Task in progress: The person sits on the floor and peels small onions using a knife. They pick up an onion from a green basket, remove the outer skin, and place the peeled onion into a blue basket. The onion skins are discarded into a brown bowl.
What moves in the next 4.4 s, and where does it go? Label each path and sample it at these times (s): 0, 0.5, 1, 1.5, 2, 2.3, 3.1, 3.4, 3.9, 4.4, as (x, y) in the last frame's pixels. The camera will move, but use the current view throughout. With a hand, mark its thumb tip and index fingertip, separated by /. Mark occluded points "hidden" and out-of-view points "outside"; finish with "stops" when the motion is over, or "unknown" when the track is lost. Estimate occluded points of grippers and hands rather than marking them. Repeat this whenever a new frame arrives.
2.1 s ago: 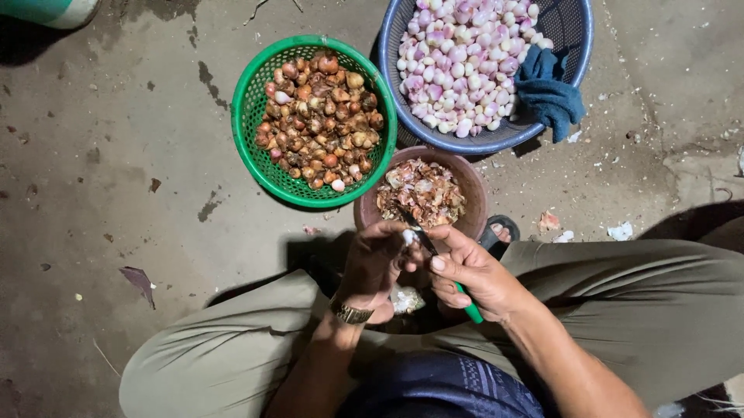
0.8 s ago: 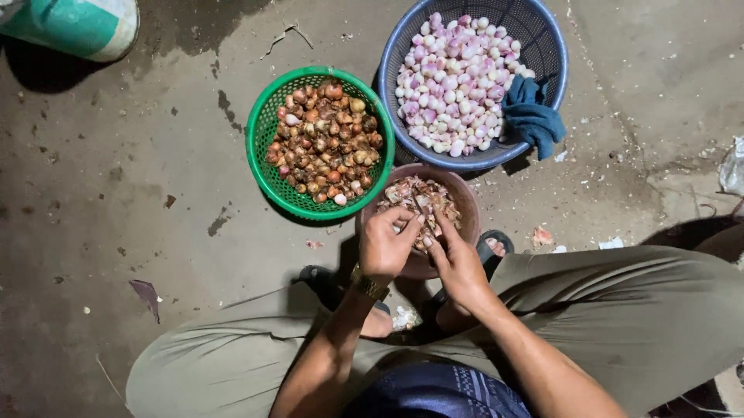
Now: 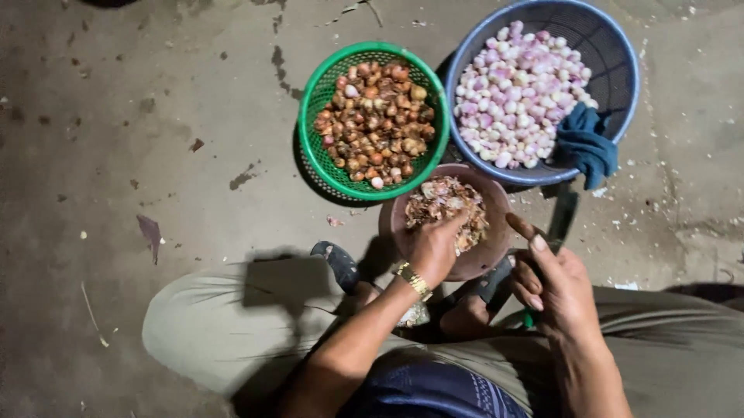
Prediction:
green-handled knife: (550, 246) (592, 264) (464, 251) (476, 247) (470, 269) (454, 264) (458, 258) (458, 260) (469, 254) (462, 257)
small pale purple onion: (377, 182) (377, 182) (383, 179) (391, 176) (436, 236) (421, 239) (444, 250) (439, 245) (439, 241) (432, 237)
left hand: (451, 233)/(469, 217) (447, 206)/(431, 200) (376, 181)/(385, 170) (395, 180)/(394, 172) (436, 241)/(431, 225) (434, 251)/(430, 236) (452, 258)/(439, 249) (449, 254)/(433, 243) (435, 240)/(434, 234) (434, 243)/(426, 227)
right hand: (535, 238)/(511, 225) (539, 265)/(531, 260) (460, 271)/(452, 230) (468, 256)/(465, 219) (476, 265)/(459, 232) (464, 278)/(452, 236) (464, 271)/(451, 237) (464, 276)/(452, 238) (471, 257)/(461, 232) (461, 272)/(454, 231)

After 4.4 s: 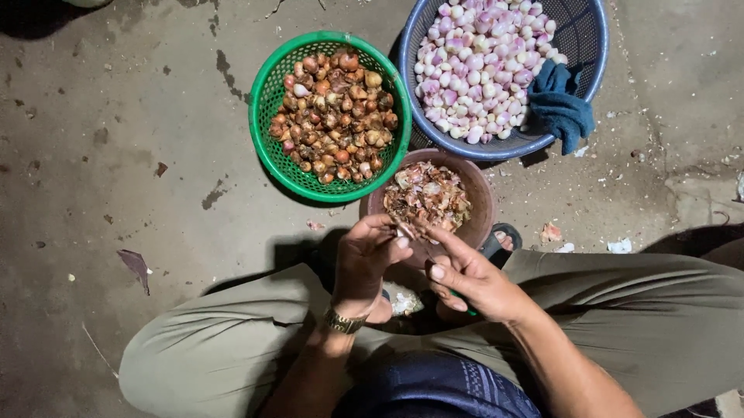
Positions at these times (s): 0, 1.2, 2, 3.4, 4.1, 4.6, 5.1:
green-handled knife: (432, 252) (428, 258) (444, 243) (437, 252) stops
left hand: (403, 240)/(395, 223) (412, 248)/(396, 240) (406, 244)/(402, 230) stops
right hand: (433, 268)/(422, 225) (431, 275)/(415, 233) (443, 246)/(437, 221) (436, 260)/(422, 224) stops

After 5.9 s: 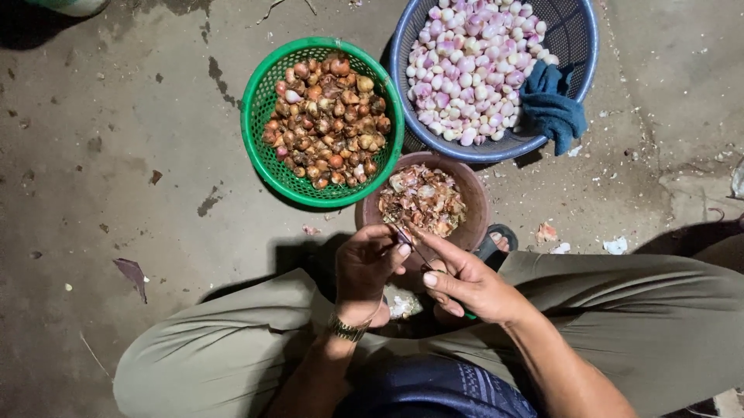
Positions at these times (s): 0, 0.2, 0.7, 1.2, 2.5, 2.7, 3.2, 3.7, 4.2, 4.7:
green-handled knife: (425, 262) (426, 259) (428, 259) (440, 246) (427, 264) (434, 261) (442, 255) (440, 241) (463, 221) (439, 240)
small pale purple onion: (402, 238) (402, 239) (401, 240) (399, 237) (403, 248) (407, 244) (401, 237) (385, 218) hidden hidden
left hand: (405, 245)/(396, 231) (406, 246)/(394, 235) (405, 245)/(392, 230) (399, 243)/(393, 227) (413, 252)/(399, 244) (410, 250)/(397, 240) (401, 245)/(400, 229) (376, 218)/(378, 210) (326, 134)/(321, 125) (370, 142)/(370, 134)
right hand: (430, 277)/(414, 229) (429, 272)/(414, 230) (429, 275)/(415, 230) (438, 253)/(430, 213) (434, 283)/(414, 240) (437, 273)/(420, 239) (438, 263)/(426, 218) (442, 237)/(431, 206) (444, 230)/(446, 246) (422, 262)/(428, 222)

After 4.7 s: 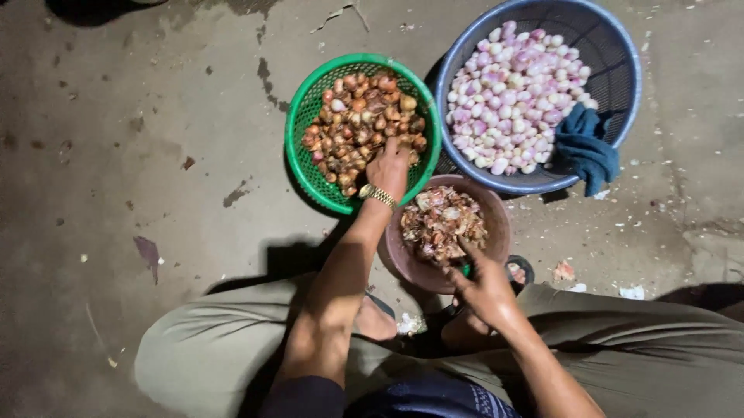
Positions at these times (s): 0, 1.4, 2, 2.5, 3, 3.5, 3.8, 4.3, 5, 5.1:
green-handled knife: (466, 262) (443, 280) (447, 279) (454, 276) (455, 266) (469, 259) (463, 272) (456, 276) (464, 272) (465, 274)
small brown-skinned onion: hidden (422, 247) (421, 259) (436, 264) (433, 251) (433, 251) (430, 244) (426, 249) (437, 253) (437, 251)
left hand: (405, 159)/(405, 152) (421, 263)/(416, 244) (432, 270)/(416, 253) (444, 278)/(427, 262) (440, 257)/(422, 238) (433, 258)/(428, 241) (428, 251)/(418, 237) (427, 255)/(421, 243) stops
right hand: (447, 283)/(457, 244) (451, 297)/(441, 249) (454, 298)/(442, 252) (452, 283)/(442, 254) (456, 274)/(450, 248) (467, 261)/(465, 239) (458, 275)/(446, 235) (462, 284)/(451, 242) (468, 282)/(460, 241) (469, 284)/(461, 242)

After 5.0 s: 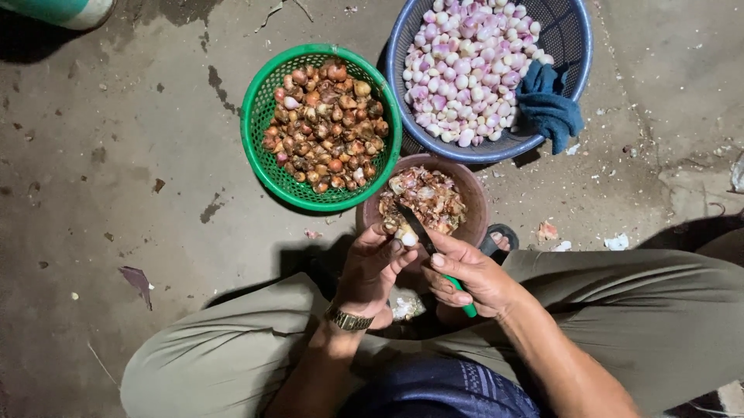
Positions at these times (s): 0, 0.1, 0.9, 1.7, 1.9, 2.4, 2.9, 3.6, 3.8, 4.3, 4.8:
green-handled knife: (432, 252) (434, 254) (434, 247) (426, 259) (424, 259) (427, 247) (424, 253) (419, 251) (421, 247) (424, 234) (428, 246)
right hand: (438, 261)/(424, 221) (440, 263)/(426, 222) (436, 255)/(428, 218) (427, 269)/(414, 223) (425, 271)/(410, 227) (427, 259)/(415, 225) (428, 269)/(415, 221) (420, 264)/(406, 232) (425, 259)/(414, 228) (426, 246)/(418, 216) (428, 258)/(416, 217)

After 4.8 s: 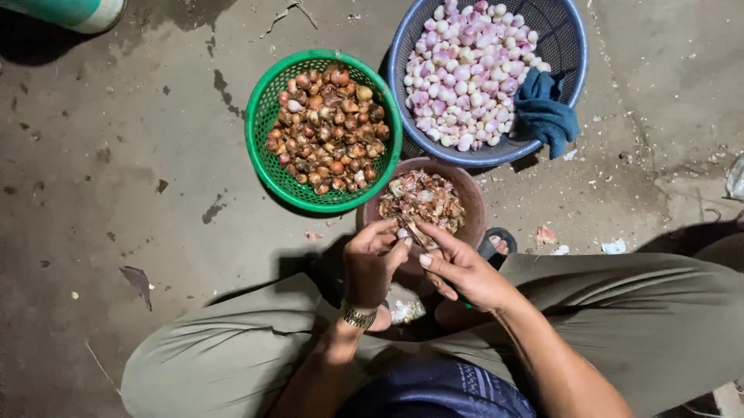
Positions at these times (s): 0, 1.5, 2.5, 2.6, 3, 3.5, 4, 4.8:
green-handled knife: (427, 250) (430, 252) (443, 238) (444, 234) (450, 238) (430, 251) (436, 248) (423, 264)
left hand: (405, 244)/(396, 224) (416, 243)/(404, 240) (394, 234)/(394, 226) (394, 227)/(395, 220) (428, 138)/(411, 101) (398, 241)/(400, 228) (393, 240)/(394, 228) (399, 255)/(389, 243)
right hand: (426, 261)/(415, 221) (429, 263)/(420, 235) (440, 238)/(435, 219) (443, 231)/(437, 214) (449, 227)/(438, 212) (431, 247)/(414, 225) (438, 252)/(421, 221) (427, 279)/(410, 236)

